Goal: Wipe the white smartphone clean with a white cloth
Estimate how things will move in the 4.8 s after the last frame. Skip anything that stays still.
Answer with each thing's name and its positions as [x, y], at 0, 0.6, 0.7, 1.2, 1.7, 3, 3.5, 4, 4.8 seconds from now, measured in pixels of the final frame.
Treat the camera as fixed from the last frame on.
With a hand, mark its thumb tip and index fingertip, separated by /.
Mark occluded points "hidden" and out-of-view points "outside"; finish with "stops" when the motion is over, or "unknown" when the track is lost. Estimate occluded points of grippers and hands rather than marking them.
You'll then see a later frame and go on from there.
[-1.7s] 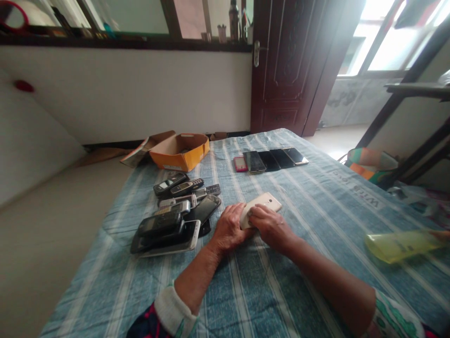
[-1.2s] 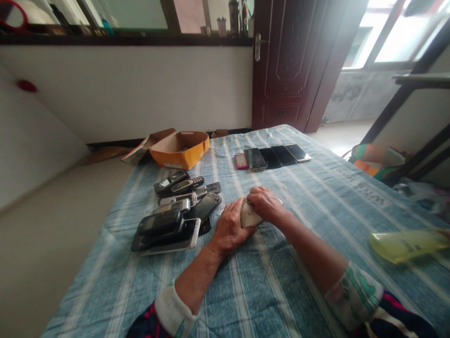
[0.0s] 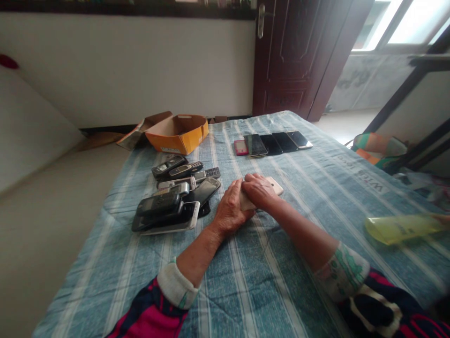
small white cloth: [245, 181] [249, 180] [250, 180] [253, 180] [246, 180] [247, 180] [259, 187] [262, 187] [254, 200]
left hand: [252, 212]/[243, 179] [255, 212]/[247, 179] [255, 212]/[248, 178] [256, 212]/[248, 179] [257, 212]/[247, 177] [257, 212]/[249, 178] [256, 212]/[249, 179] [255, 212]/[250, 181] [256, 210]/[252, 185]
right hand: [245, 189]/[244, 191] [246, 187]/[247, 191] [246, 186]/[247, 189] [255, 182]/[254, 186] [246, 186]/[246, 191] [247, 187]/[248, 190] [260, 185]/[259, 189] [264, 188]/[262, 192] [263, 205]/[256, 212]

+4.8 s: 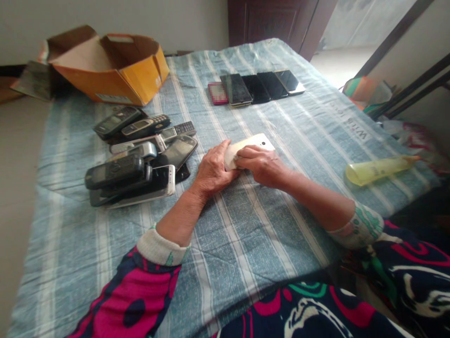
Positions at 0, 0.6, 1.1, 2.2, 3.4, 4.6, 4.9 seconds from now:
small white cloth: [236, 160] [230, 163] [226, 165] [239, 151] [245, 155] [238, 161] [238, 162]
left hand: [238, 170]/[232, 142] [244, 173]/[236, 148] [234, 177]/[232, 155] [220, 175]/[219, 150] [224, 173]/[222, 149] stops
right hand: [246, 164]/[238, 171] [245, 170]/[239, 179] [240, 175]/[232, 184] [247, 154]/[236, 162] [247, 162]/[244, 169] [240, 169]/[240, 174] [241, 168]/[240, 175]

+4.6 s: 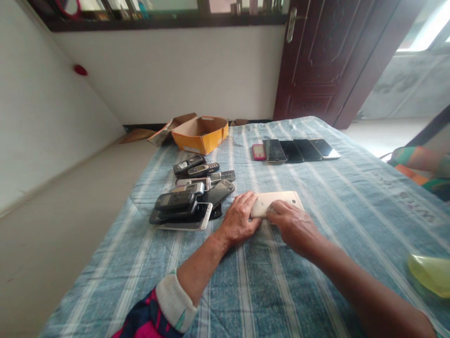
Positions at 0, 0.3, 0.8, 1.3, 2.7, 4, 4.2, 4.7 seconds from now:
small white cloth: [271, 210] [270, 210] [280, 202] stops
left hand: [258, 219]/[260, 197] [258, 219]/[260, 197] [259, 214]/[260, 196] [260, 211]/[259, 195] [259, 210]/[259, 195] [259, 210]/[259, 195] [259, 209]/[260, 195] [253, 210]/[258, 196]
right hand: [271, 218]/[270, 224] [273, 218]/[270, 225] [289, 208]/[279, 214] [287, 203]/[275, 206] [286, 202]/[276, 207] [287, 203]/[277, 208] [287, 202]/[278, 209] [288, 202]/[274, 202]

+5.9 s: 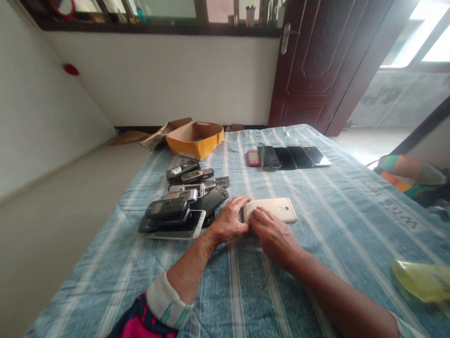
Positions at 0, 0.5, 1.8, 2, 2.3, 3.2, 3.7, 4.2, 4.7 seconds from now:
small white cloth: [252, 216] [267, 206] [253, 204] [248, 204] [248, 202] [266, 199] [276, 197] [287, 195] [295, 196]
left hand: [247, 227]/[253, 201] [252, 223]/[251, 199] [253, 222]/[247, 197] [255, 221]/[248, 196] [256, 222]/[247, 191] [251, 217]/[249, 191] [249, 221]/[251, 200] stops
right hand: [257, 227]/[249, 230] [272, 208]/[265, 210] [258, 204]/[253, 206] [254, 204]/[248, 204] [254, 202]/[246, 200] [249, 201]/[248, 205] [280, 195]/[275, 198] [291, 196]/[282, 194] [297, 197]/[289, 197]

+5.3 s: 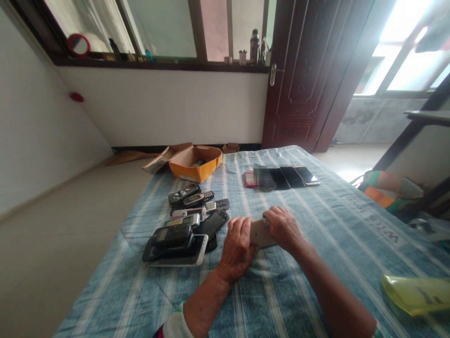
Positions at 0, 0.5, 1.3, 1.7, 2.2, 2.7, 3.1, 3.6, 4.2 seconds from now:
white smartphone: [267, 232] [267, 231] [265, 228] [265, 230] [264, 228] [264, 229] [264, 230] [263, 227] [258, 226]
small white cloth: [266, 221] [246, 226] [252, 225] [254, 224] [287, 214] [276, 210] [274, 211] [286, 225] [268, 223]
left hand: [256, 241]/[253, 218] [251, 243]/[237, 214] [252, 242]/[238, 213] [254, 244]/[242, 217] [253, 243]/[248, 222] [257, 244]/[252, 231] [258, 245]/[253, 232] [259, 244]/[252, 230] [262, 238]/[249, 230]
right hand: [269, 219]/[265, 223] [247, 224]/[247, 229] [243, 228]/[240, 231] [258, 221]/[254, 224] [294, 215]/[286, 207] [280, 208]/[274, 209] [280, 211]/[274, 210] [292, 222]/[284, 224] [273, 227]/[268, 230]

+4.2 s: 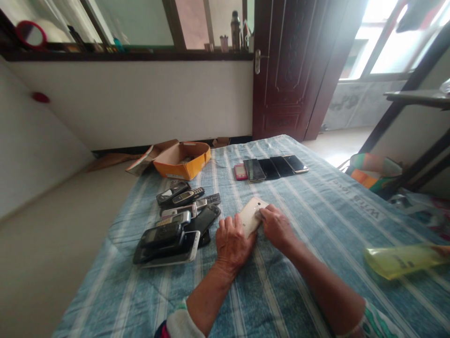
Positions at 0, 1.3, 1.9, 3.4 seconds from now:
white smartphone: [249, 218] [259, 223] stops
small white cloth: [259, 214] [258, 206] [252, 205] [262, 213]
left hand: [254, 229]/[241, 222] [264, 249]/[269, 229] [260, 236]/[249, 202] [262, 236]/[250, 206]
right hand: [264, 217]/[259, 221] [266, 208]/[258, 204] [257, 204]/[251, 201] [265, 214]/[263, 217]

